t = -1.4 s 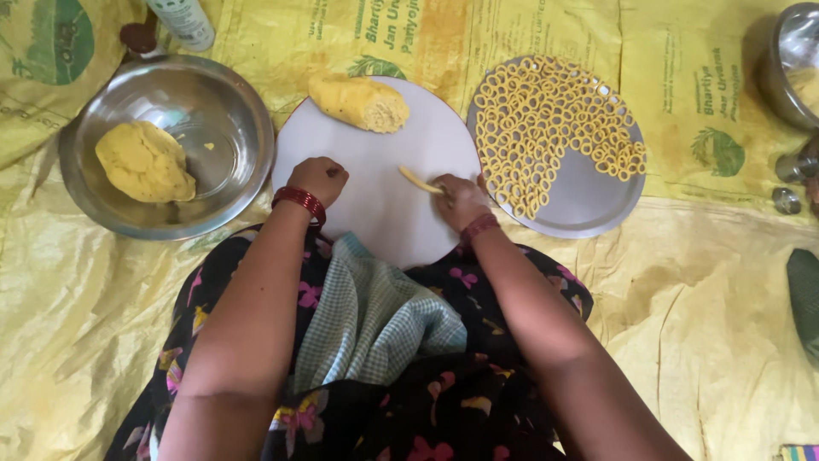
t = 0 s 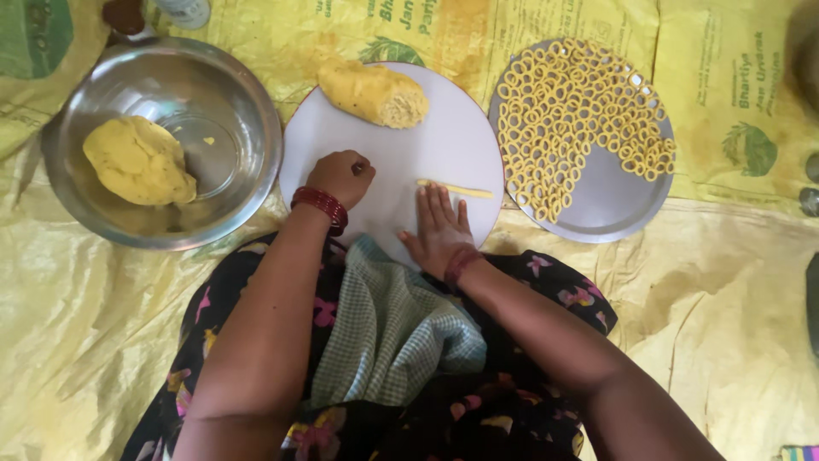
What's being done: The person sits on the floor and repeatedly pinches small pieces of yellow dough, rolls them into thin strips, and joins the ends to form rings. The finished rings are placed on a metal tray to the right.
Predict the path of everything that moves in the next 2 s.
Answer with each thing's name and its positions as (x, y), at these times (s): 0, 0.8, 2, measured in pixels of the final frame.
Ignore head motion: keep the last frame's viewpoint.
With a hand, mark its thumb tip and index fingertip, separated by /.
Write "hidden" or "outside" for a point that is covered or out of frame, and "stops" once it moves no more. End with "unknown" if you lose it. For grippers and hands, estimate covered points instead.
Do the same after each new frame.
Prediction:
thin yellow dough strip: (454, 188) (446, 201) (455, 153)
right hand: (402, 235)/(424, 188) (381, 237)/(409, 195) (412, 159)/(446, 126)

